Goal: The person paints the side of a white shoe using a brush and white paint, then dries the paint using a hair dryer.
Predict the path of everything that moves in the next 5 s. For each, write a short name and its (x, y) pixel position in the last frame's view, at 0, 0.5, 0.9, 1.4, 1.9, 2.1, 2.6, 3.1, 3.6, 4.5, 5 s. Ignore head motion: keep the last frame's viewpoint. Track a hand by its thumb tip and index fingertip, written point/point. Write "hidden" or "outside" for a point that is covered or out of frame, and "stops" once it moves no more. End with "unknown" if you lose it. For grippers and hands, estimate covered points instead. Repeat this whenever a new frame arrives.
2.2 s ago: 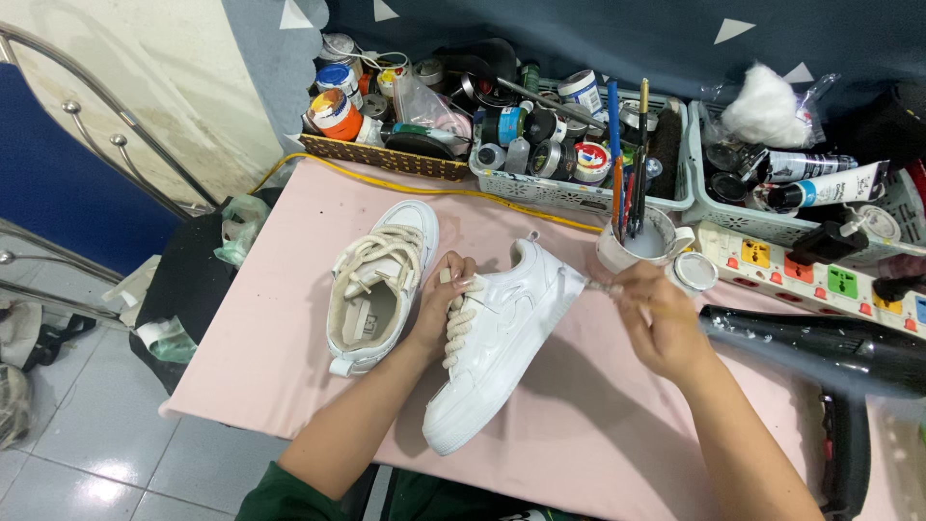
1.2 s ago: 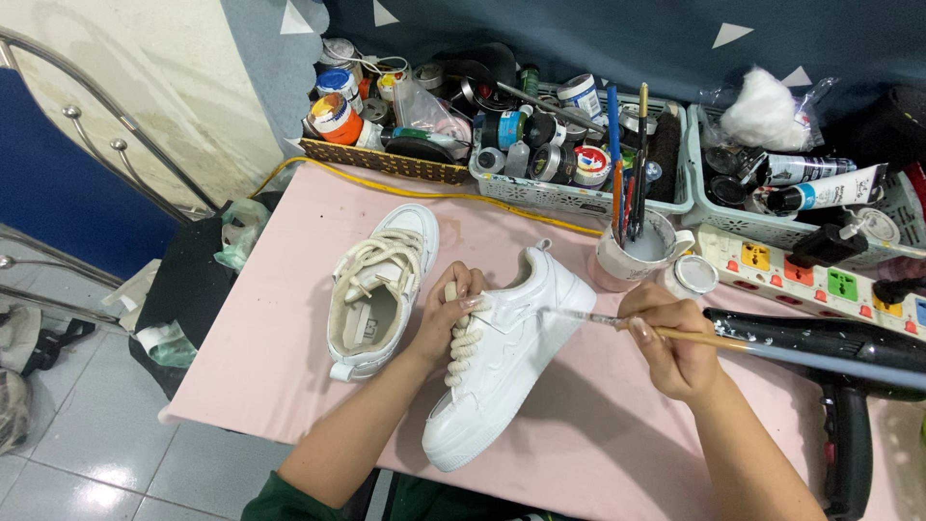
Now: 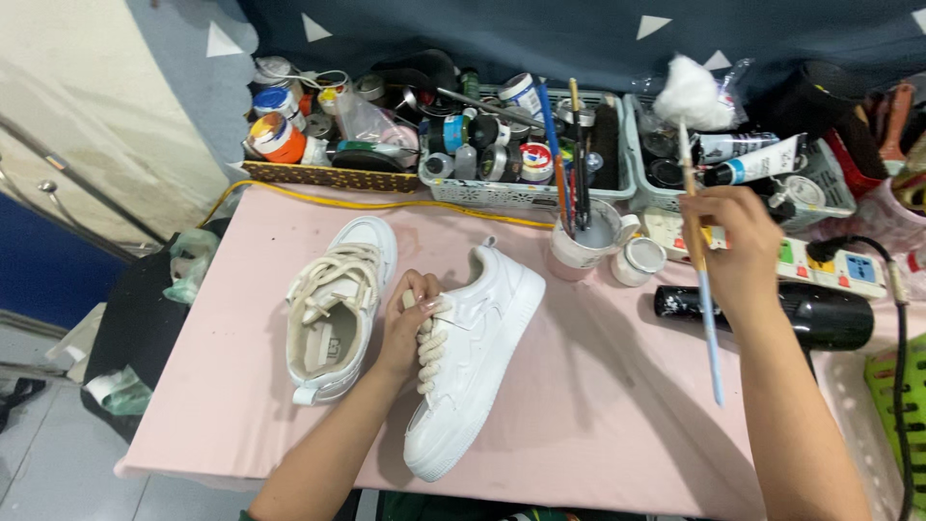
white sneaker with cream laces: (472, 359) (471, 358) (471, 356) (506, 367) (493, 367) (496, 368) (495, 366) (491, 354) (496, 367) (502, 369) (521, 382)
long paintbrush with wood and light blue handle: (700, 263) (628, 244) (624, 236) stops
black hair dryer: (796, 316) (796, 316) (796, 316) (795, 315) (849, 281) (767, 266) (737, 254) (682, 269) (739, 231) (755, 235) (830, 281)
left hand: (433, 309)/(421, 304) (434, 302)/(420, 299) (432, 299)/(419, 297) (469, 304)/(458, 301) (459, 298)/(453, 299) (461, 294)/(462, 293) (466, 298)/(469, 296) (468, 296)/(471, 298) (462, 294)/(470, 300) (472, 294)/(474, 301) (523, 302)/(506, 321)
right hand: (685, 217)/(686, 199) (636, 226)/(622, 210) (789, 289)/(824, 288) (767, 374)/(790, 370) (795, 369)/(828, 329) (763, 359)/(789, 295) (742, 343)/(765, 310) (712, 334)/(723, 294) (748, 314)/(760, 280) (762, 312)/(782, 275) (805, 351)/(828, 321)

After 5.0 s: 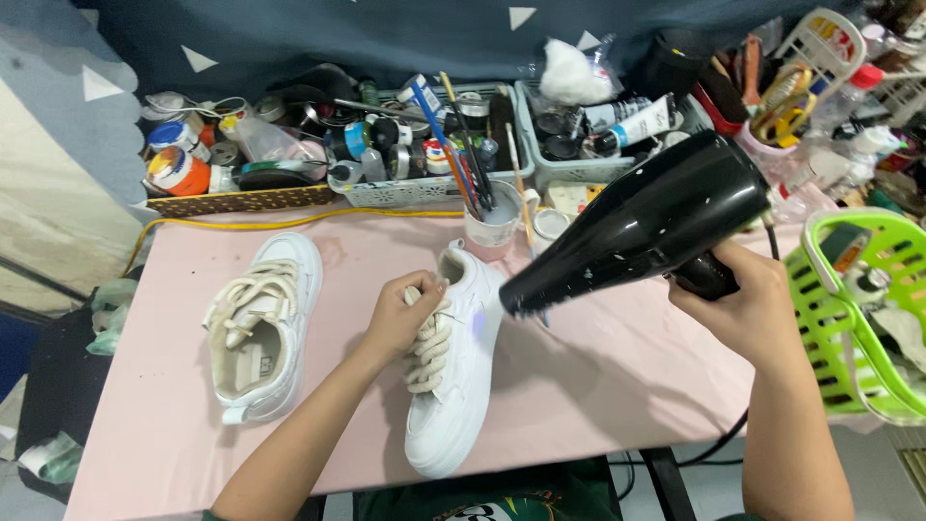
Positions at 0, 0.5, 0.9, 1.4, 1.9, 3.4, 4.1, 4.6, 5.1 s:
white sneaker with cream laces: (453, 362) (501, 364) (549, 374) (566, 388) (553, 365) (462, 344) (459, 346) (515, 335) (485, 336)
black hair dryer: (661, 217) (819, 259) outside outside (919, 361) (714, 209) (729, 238) (856, 263) (722, 257)
left hand: (444, 287)/(432, 308) (476, 278)/(462, 311) (511, 289)/(506, 320) (523, 303)/(510, 333) (514, 276)/(502, 308) (415, 260)/(407, 285) (412, 259)/(401, 287) (482, 243)/(475, 267) (447, 252)/(440, 277)
right hand: (676, 283)/(687, 254) (780, 331)/(808, 316) (860, 370)/(908, 358) (876, 417)/outside (920, 394)/outside (695, 271)/(719, 252) (719, 291)/(745, 269) (809, 326)/(851, 308) (705, 313)/(729, 290)

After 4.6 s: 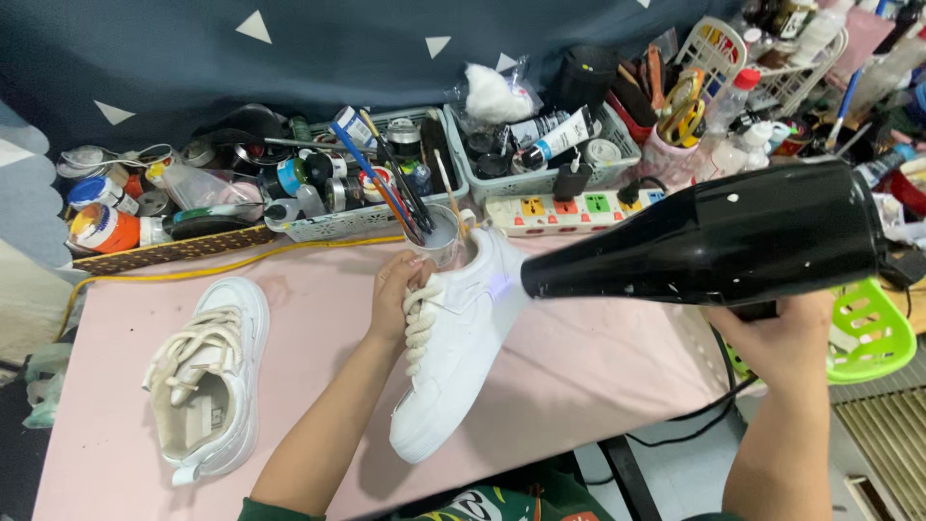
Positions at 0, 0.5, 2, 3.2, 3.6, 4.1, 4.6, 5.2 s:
white sneaker with cream laces: (459, 343) (431, 348) (365, 370) (422, 337) (496, 300) (494, 303) (441, 320) (381, 357)
black hair dryer: (738, 236) (627, 245) (522, 177) (640, 151) (743, 167) (734, 196) (684, 194) (604, 181)
left hand: (415, 260)/(412, 284) (384, 273)/(380, 298) (313, 312)/(310, 338) (365, 266)/(358, 292) (443, 234)/(433, 258) (447, 229)/(445, 257) (373, 253)/(377, 275) (319, 294)/(320, 320)
right hand: (711, 296)/(739, 276) (621, 298)/(636, 274) (544, 229)/(555, 203) (638, 212)/(654, 177) (762, 225)/(769, 216) (723, 243)/(752, 209) (663, 240)/(694, 197) (592, 230)/(607, 214)

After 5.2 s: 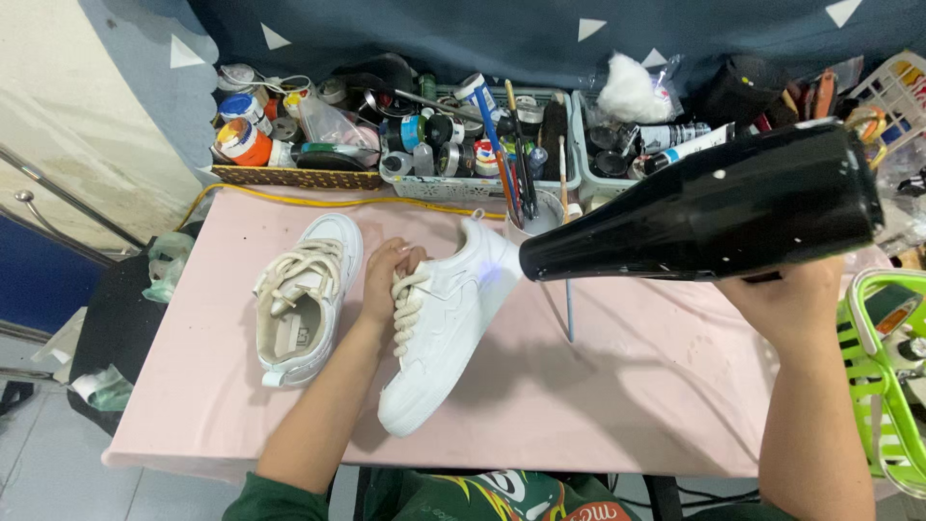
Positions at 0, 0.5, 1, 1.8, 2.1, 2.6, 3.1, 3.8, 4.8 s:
long paintbrush with wood and light blue handle: (564, 217) (564, 217) (564, 217) (564, 217) (564, 217) (564, 217) (564, 217) (564, 217) (661, 209)
black hair dryer: (738, 207) (625, 167) (589, 166) (611, 173) (621, 180) (624, 163) (726, 165) (727, 290) (725, 294)
left hand: (404, 248)/(399, 273) (398, 262)/(398, 279) (395, 263)/(396, 279) (404, 263)/(404, 279) (405, 262)/(405, 280) (405, 263)/(404, 279) (397, 263)/(400, 275) stops
right hand: (706, 256)/(729, 243) (640, 230)/(659, 197) (616, 226)/(627, 184) (634, 232)/(650, 203) (648, 242)/(657, 217) (629, 226)/(650, 203) (712, 240)/(738, 230) (706, 336)/(751, 337) (662, 241)/(660, 217)

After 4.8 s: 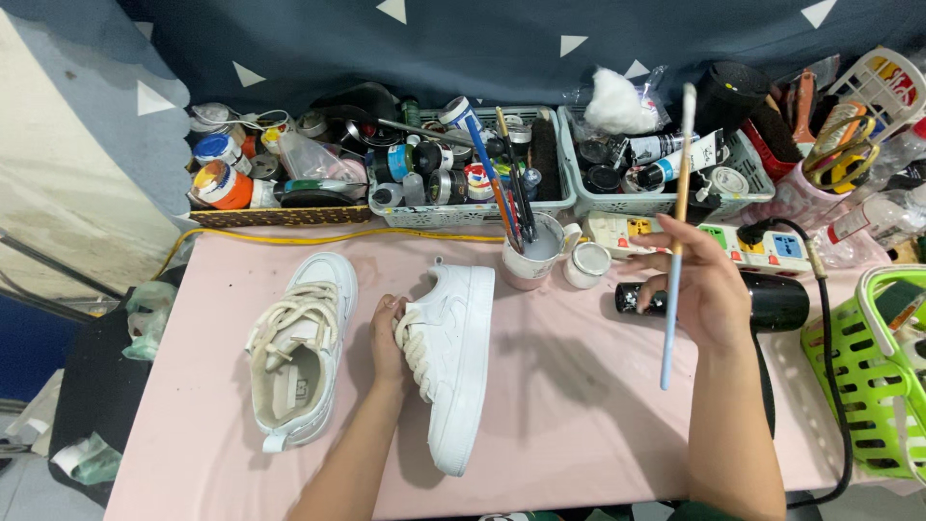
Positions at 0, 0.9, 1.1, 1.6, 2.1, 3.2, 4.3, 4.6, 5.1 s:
white sneaker with cream laces: (451, 362) (454, 363) (455, 364) (455, 364) (461, 365) (457, 358) (456, 364) (456, 367) (467, 380)
long paintbrush with wood and light blue handle: (677, 239) (740, 272) (706, 269) (672, 261) (712, 253) (609, 329) (537, 433) (538, 438) (589, 349)
left hand: (392, 303)/(395, 319) (398, 299)/(404, 315) (400, 299)/(411, 312) (402, 300)/(412, 313) (422, 303)/(419, 311) (417, 306)/(428, 320) (414, 310)/(423, 329) (414, 309)/(424, 329) (421, 297)/(433, 323)
right hand: (675, 264)/(669, 239) (680, 252)/(679, 259) (647, 262)/(652, 273) (618, 258)/(630, 267) (660, 240)/(663, 261) (573, 324)/(577, 319) (510, 401)/(525, 395) (505, 394)/(522, 396) (535, 330)/(545, 323)

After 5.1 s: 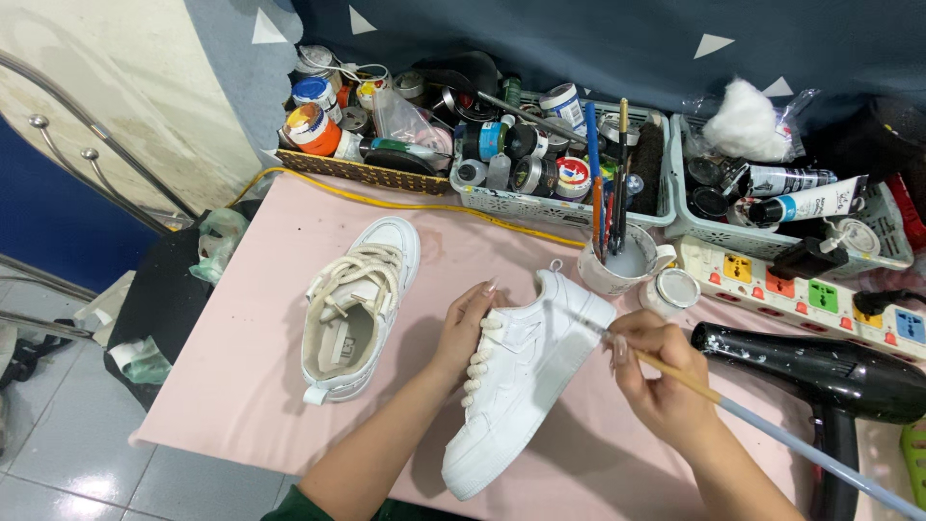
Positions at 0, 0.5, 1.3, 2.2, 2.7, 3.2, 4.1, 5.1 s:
long paintbrush with wood and light blue handle: (719, 399) (730, 374) (754, 275) (790, 352) (726, 444) (702, 442) (706, 443) (738, 372)
left hand: (493, 284)/(499, 314) (495, 285)/(503, 311) (504, 313)/(501, 306) (513, 316)/(510, 326) (511, 317)/(514, 327) (509, 317)/(511, 328) (503, 317)/(509, 327) (502, 315)/(507, 325)
right hand: (615, 350)/(629, 346) (621, 342)/(629, 337) (697, 291)/(714, 285) (686, 341)/(698, 341) (600, 402)/(622, 397) (605, 380)/(631, 378) (593, 389)/(609, 389) (647, 325)/(663, 330)

